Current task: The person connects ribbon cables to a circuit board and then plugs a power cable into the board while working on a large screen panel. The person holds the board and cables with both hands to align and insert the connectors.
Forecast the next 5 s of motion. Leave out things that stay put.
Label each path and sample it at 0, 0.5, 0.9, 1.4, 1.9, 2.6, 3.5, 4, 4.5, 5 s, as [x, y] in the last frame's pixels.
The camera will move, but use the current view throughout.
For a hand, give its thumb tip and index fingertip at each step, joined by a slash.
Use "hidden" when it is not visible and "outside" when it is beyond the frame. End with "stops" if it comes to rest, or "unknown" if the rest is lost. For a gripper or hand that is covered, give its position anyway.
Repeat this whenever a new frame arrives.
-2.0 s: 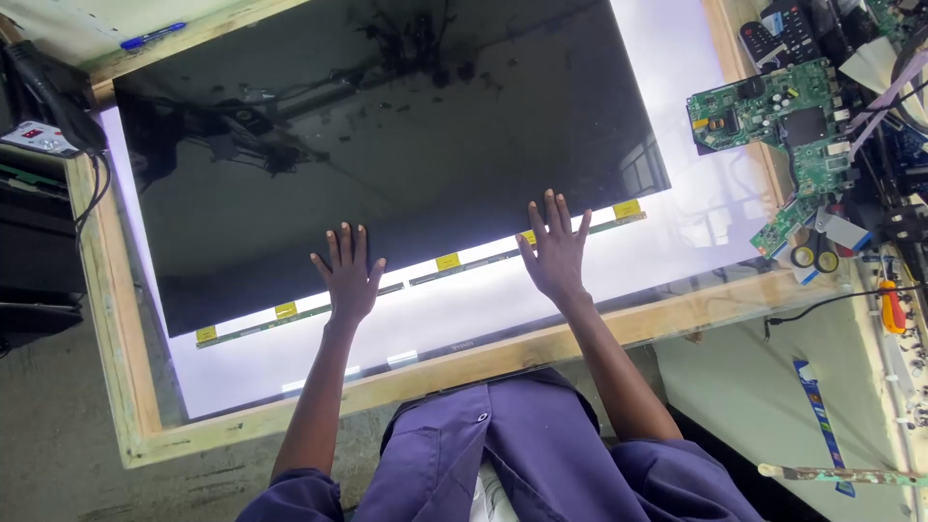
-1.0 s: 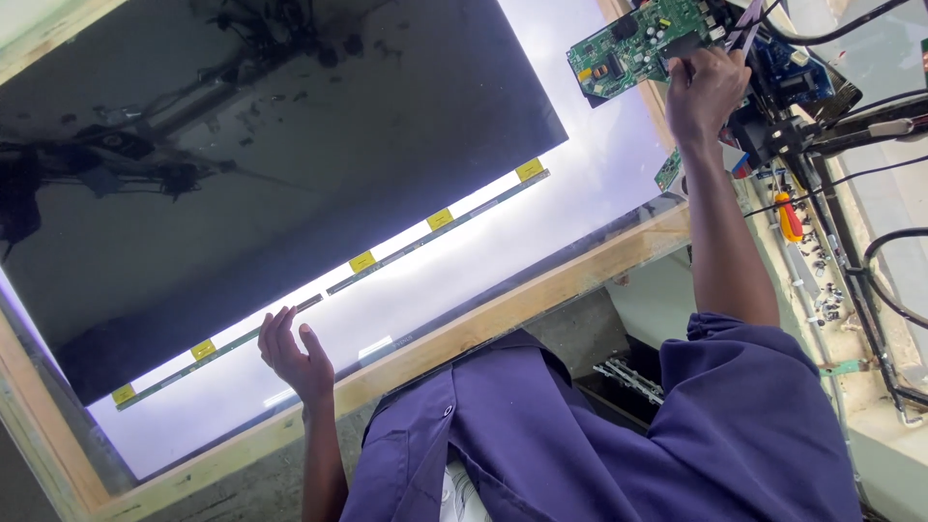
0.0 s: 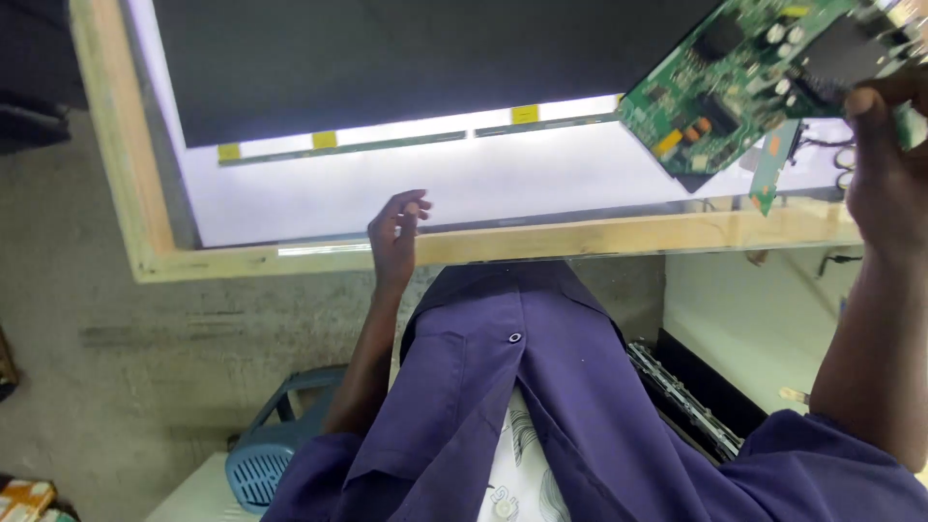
large green circuit board: [776, 73] [407, 227] [357, 250] [364, 237] [357, 233] [359, 235] [359, 235] [359, 235] [367, 236] [388, 253]
small green circuit board: [768, 174] [543, 224] [423, 251] [438, 238] [445, 230] [472, 228] [467, 200] [476, 218] [464, 198] [451, 178]
white ribbon cable with blue ends: hidden hidden [448, 239] [467, 218] [467, 194] [449, 179] [455, 149] [471, 171] [462, 152] [452, 131]
white ribbon cable with blue ends: hidden hidden [460, 280] [472, 257] [483, 236] [494, 193] [493, 164] [502, 183] [493, 164] [483, 143]
left hand: [411, 204]/[425, 194] [317, 260]/[345, 255] [312, 291]/[317, 296] [342, 299]/[348, 298] [329, 294]/[300, 277] [453, 187]/[440, 167] [437, 166]/[425, 134] [305, 237]/[306, 244] [335, 267]/[341, 273] [387, 288]/[399, 295]
right hand: [859, 91]/[861, 99] [417, 248]/[428, 248] [349, 263]/[359, 262] [426, 274]/[445, 250] [456, 260]/[457, 246] [502, 224]/[493, 215] [493, 162]/[502, 161] [504, 181]/[517, 180] unknown

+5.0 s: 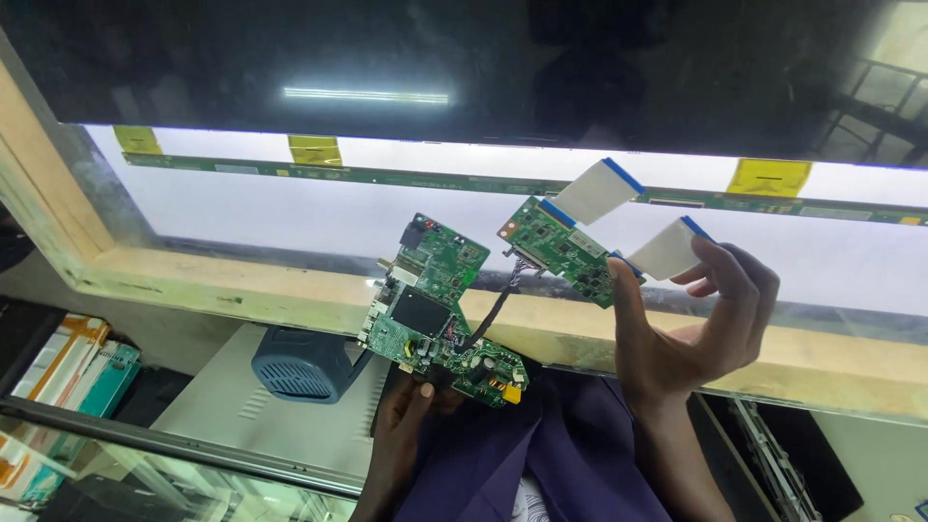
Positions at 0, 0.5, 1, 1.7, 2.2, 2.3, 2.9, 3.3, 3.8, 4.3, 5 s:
large green circuit board: [432, 322] [440, 323] [527, 186] stops
small green circuit board: [563, 254] [590, 265] [630, 295] [617, 299] [638, 283] [630, 287] [643, 281] [639, 278] [637, 275] stops
white ribbon cable with blue ends: [594, 193] [612, 205] [641, 227] [578, 244] [614, 216] hidden hidden hidden hidden hidden hidden
white ribbon cable with blue ends: [667, 251] [676, 278] [693, 306] [680, 257] [679, 249] [680, 246] [690, 234] stops
left hand: [429, 384]/[445, 379] [439, 402]/[448, 410] [579, 288]/[607, 236] [559, 279]/[568, 255] [619, 221]/[608, 223] [650, 187]/[651, 199] [634, 183]/[658, 209] [624, 184]/[660, 201] [611, 191]/[666, 196] [606, 191]/[664, 199] [611, 191]/[672, 192]
right hand: [619, 249]/[698, 245] [631, 263]/[690, 275] [654, 294]/[708, 301] [634, 259]/[718, 264] [642, 254]/[684, 252] [644, 253]/[686, 249] [654, 246]/[696, 242] [645, 243]/[692, 240] [649, 240]/[697, 237] [649, 238]/[698, 235] [651, 232]/[699, 233]

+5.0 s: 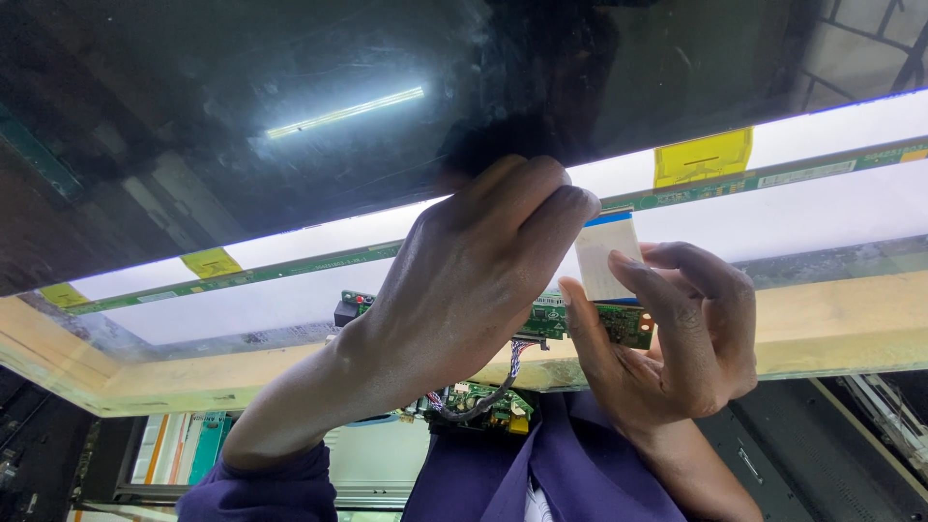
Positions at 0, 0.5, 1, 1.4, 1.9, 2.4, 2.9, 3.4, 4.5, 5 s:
small green circuit board: [558, 320] [555, 316] [552, 309] [550, 308] [552, 304] [556, 305] [604, 302] [605, 302] [516, 307] [516, 314]
left hand: [504, 238]/[561, 234] [500, 246]/[559, 236] [512, 246]/[558, 237] [518, 237]/[561, 232] [524, 233]/[565, 232] [546, 225]/[562, 234] [563, 212]/[558, 244] [585, 215]/[562, 235] [446, 274]/[463, 259] [430, 274]/[426, 255]
right hand: [568, 267]/[618, 262] [565, 269]/[618, 260] [565, 260]/[606, 249] [584, 234]/[605, 239] [593, 226]/[606, 245] [581, 229]/[605, 240] [592, 224]/[607, 244] [570, 237]/[624, 236] [477, 341]/[512, 304] [439, 310]/[467, 279]

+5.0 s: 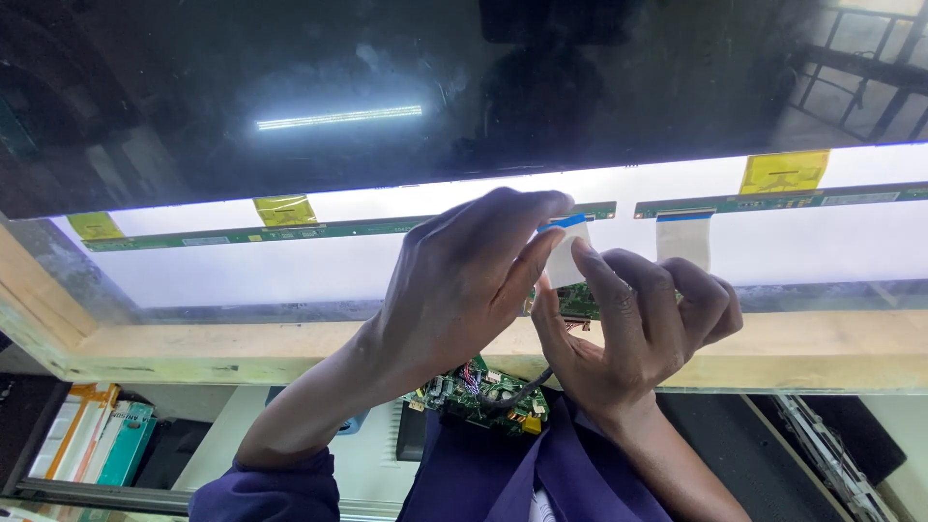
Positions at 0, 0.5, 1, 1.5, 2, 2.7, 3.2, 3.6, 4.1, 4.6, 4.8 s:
left hand: [555, 235]/[560, 215] [532, 215]/[536, 239] [544, 212]/[533, 232] [532, 219]/[540, 221] [515, 229]/[543, 222] [520, 252]/[548, 219] [488, 254]/[545, 229] [404, 443]/[399, 444] [450, 420]/[445, 410] [431, 422]/[436, 412] [428, 393]/[435, 385]
right hand: [548, 274]/[577, 248] [546, 278]/[574, 254] [545, 273]/[574, 244] [540, 271]/[576, 241] [538, 269]/[573, 240] [533, 281]/[566, 250] [559, 307]/[575, 242] [587, 418]/[617, 391] outside/[611, 513] [563, 430]/[555, 408] [519, 386]/[513, 370]

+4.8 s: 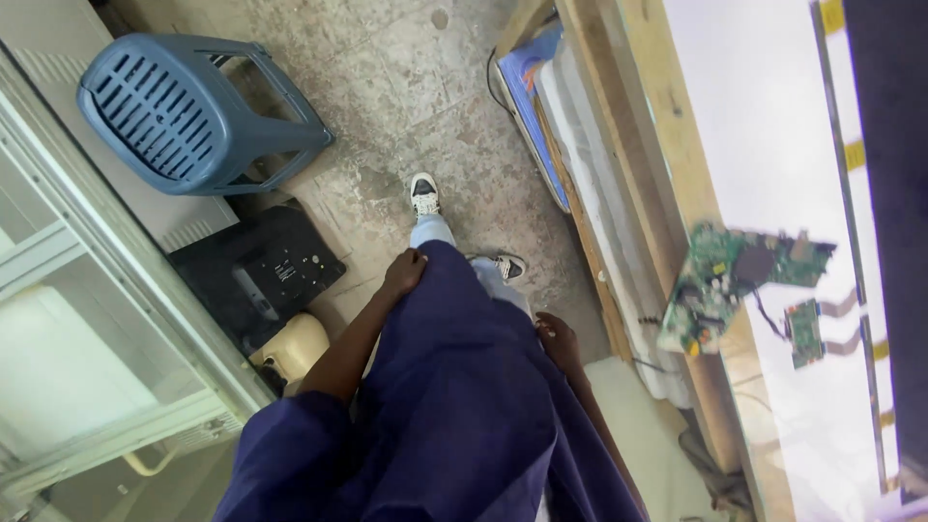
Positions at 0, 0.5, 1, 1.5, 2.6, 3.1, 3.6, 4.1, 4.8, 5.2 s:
large green circuit board: [732, 276] [732, 276] [732, 276] [732, 276] [732, 276] [732, 276] [732, 276] [732, 276] [802, 183] [788, 181]
black power cable with white connector: hidden [631, 170] [609, 141] [483, 124] [677, 275] [671, 331] [768, 264] [778, 206] [718, 213] [745, 219]
left hand: [431, 256]/[425, 257] [468, 226]/[469, 198] [467, 219]/[459, 213] [447, 233]/[431, 207] [589, 211]/[617, 216] [579, 262]/[606, 276] [736, 261]/[727, 252] [732, 196]/[722, 198] [685, 199]/[674, 203] [718, 208]/[709, 215]
right hand: [539, 327]/[538, 314] [580, 182]/[588, 176] [601, 148]/[603, 144] [483, 143]/[476, 143] [686, 330]/[683, 306] [674, 321]/[660, 322] [693, 250]/[677, 273] [734, 281]/[712, 251] [915, 180]/outside [892, 166]/[924, 130]

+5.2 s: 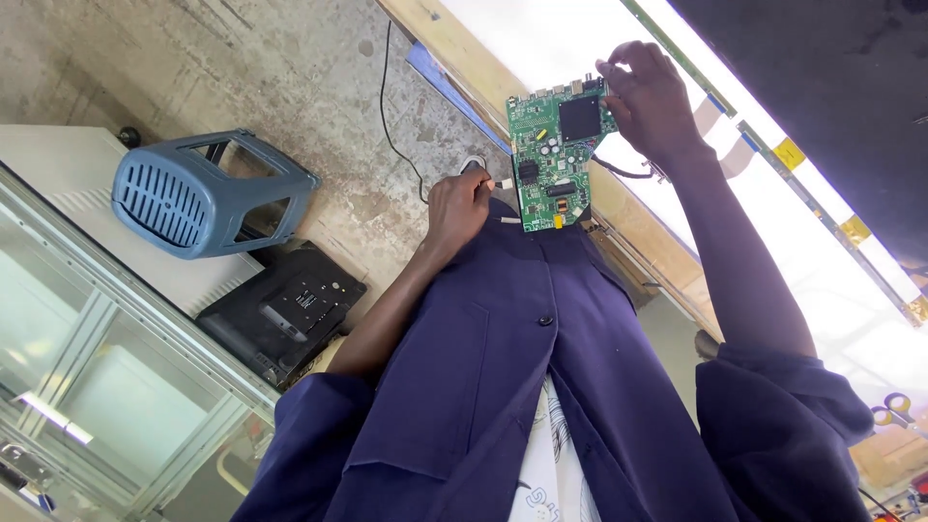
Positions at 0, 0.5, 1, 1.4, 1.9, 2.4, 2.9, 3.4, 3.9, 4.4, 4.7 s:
black power cable with white connector: [486, 184] [484, 203] [493, 212] [527, 238] [585, 256] [587, 265] [594, 241] [582, 224] stops
left hand: [488, 181]/[487, 189] [483, 201]/[481, 206] [492, 215]/[492, 220] [526, 244]/[522, 248] [579, 244]/[576, 246] [550, 129]/[552, 117] [551, 149]/[563, 133] stops
right hand: [605, 99]/[601, 63] [607, 91]/[605, 66] [602, 136]/[598, 128] [549, 258]/[544, 243] [599, 260]/[573, 241] [617, 257]/[600, 235] [592, 232]/[584, 235] [582, 223]/[576, 226] [581, 222]/[574, 225] [583, 230]/[583, 239] [585, 233]/[581, 241]

